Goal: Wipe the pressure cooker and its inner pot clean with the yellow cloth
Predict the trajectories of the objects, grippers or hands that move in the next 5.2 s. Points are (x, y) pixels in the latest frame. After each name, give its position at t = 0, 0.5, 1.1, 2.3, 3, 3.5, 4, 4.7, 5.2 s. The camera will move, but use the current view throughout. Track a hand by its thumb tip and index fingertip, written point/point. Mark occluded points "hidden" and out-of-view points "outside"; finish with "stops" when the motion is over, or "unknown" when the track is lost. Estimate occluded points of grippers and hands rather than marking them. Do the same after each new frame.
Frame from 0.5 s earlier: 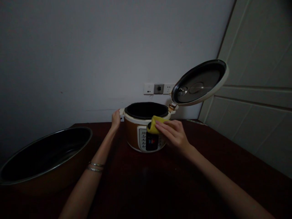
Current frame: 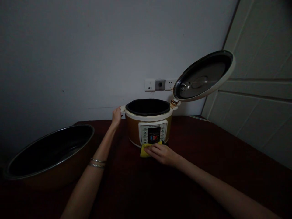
yellow and black cloth: (146, 150) (146, 121) (147, 155) (169, 126) (166, 142) (173, 130) (168, 151) (153, 158) (131, 118)
left hand: (121, 107)/(124, 109) (121, 107)/(124, 109) (121, 107)/(125, 109) (121, 107)/(124, 107) (120, 108)/(124, 106) (120, 102)/(122, 106) (141, 121)/(135, 132) (150, 162)/(152, 152) (128, 128)/(129, 116)
right hand: (151, 154)/(146, 150) (153, 130)/(143, 125) (151, 159)/(147, 155) (175, 133)/(170, 126) (171, 147)/(165, 145) (172, 128)/(174, 122) (167, 146)/(166, 145) (155, 160)/(155, 145) (177, 145)/(176, 139)

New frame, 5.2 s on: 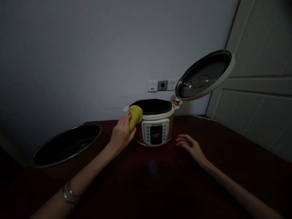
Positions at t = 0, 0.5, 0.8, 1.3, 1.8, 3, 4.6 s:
yellow and black cloth: (135, 116) (140, 131) (143, 150) (137, 123) (141, 151) (151, 150) (152, 150)
left hand: (132, 126)/(133, 115) (137, 142)/(141, 132) (137, 158)/(144, 149) (133, 136)/(137, 123) (134, 162)/(143, 150) (146, 146)/(143, 152) (146, 145)/(146, 149)
right hand: (179, 142)/(179, 137) (177, 148)/(175, 143) (178, 148)/(175, 144) (178, 148)/(176, 144) (174, 152)/(172, 149) (156, 149)/(156, 148) (157, 146)/(158, 148)

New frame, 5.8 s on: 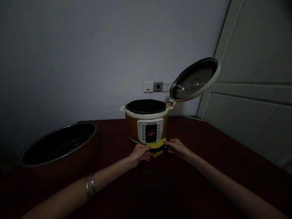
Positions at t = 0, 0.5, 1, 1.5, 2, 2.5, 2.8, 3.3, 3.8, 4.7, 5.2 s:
yellow and black cloth: (158, 148) (168, 145) (183, 132) (174, 114) (168, 130) (177, 124) (170, 115) (167, 135) (173, 123) (166, 138) (169, 115)
left hand: (153, 147)/(151, 151) (163, 146)/(161, 149) (144, 124)/(141, 131) (136, 117)/(135, 126) stops

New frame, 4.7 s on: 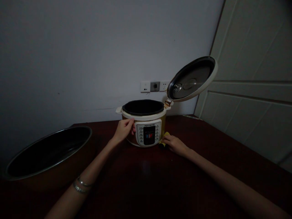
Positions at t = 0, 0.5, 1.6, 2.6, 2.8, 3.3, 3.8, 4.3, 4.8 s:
yellow and black cloth: (165, 139) (167, 116) (157, 136) (123, 118) (126, 126) (130, 143) (120, 113) (126, 119) (132, 141)
left hand: (135, 118)/(135, 128) (135, 119)/(135, 128) (155, 139)/(156, 136) (124, 127)/(129, 123) (127, 134)/(131, 130) (127, 149)/(130, 149) (118, 121)/(121, 116) (125, 126)/(128, 121) (130, 146)/(130, 144)
right hand: (169, 144)/(162, 144) (171, 121)/(167, 115) (157, 136)/(159, 129) (188, 153)/(186, 150) (188, 154)/(185, 153) (188, 154)/(185, 156) (188, 155)/(186, 157) (187, 154)/(185, 158) (188, 155)/(185, 159)

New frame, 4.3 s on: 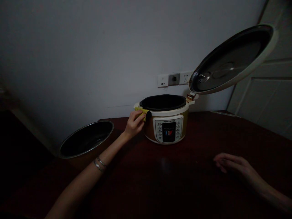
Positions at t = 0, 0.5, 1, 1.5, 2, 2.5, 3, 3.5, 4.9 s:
yellow and black cloth: (144, 114) (150, 136) (142, 124) (150, 131) (158, 149) (188, 171) (193, 142) (189, 136) (179, 146)
left hand: (143, 121)/(146, 116) (148, 141)/(148, 139) (140, 130)/(142, 125) (149, 137)/(150, 132) (156, 155)/(160, 152) (190, 163)/(189, 159) (191, 143)/(192, 146) (201, 154)/(206, 160) (172, 144)/(176, 147)
right hand: (218, 157)/(214, 161) (219, 157)/(214, 162) (219, 158)/(215, 162) (217, 157)/(214, 162) (216, 159)/(212, 163) (187, 161)/(183, 157) (191, 134)/(191, 134) (187, 131)/(190, 129) (183, 139)/(185, 139)

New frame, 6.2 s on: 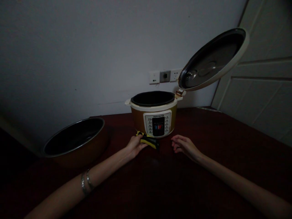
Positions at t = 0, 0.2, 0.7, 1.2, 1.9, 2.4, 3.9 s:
yellow and black cloth: (148, 141) (148, 140) (149, 141) (138, 135) (145, 143) (153, 143) (153, 142)
left hand: (142, 135)/(144, 133) (143, 136)/(144, 134) (144, 138)/(145, 134) (134, 134)/(133, 131) (142, 140)/(143, 137) (147, 139)/(149, 139) (147, 139)/(148, 137)
right hand: (172, 139)/(173, 140) (173, 139)/(173, 140) (174, 141)/(173, 141) (174, 142)/(173, 141) (148, 142)/(150, 146) (157, 141)/(158, 144) (159, 140)/(161, 143)

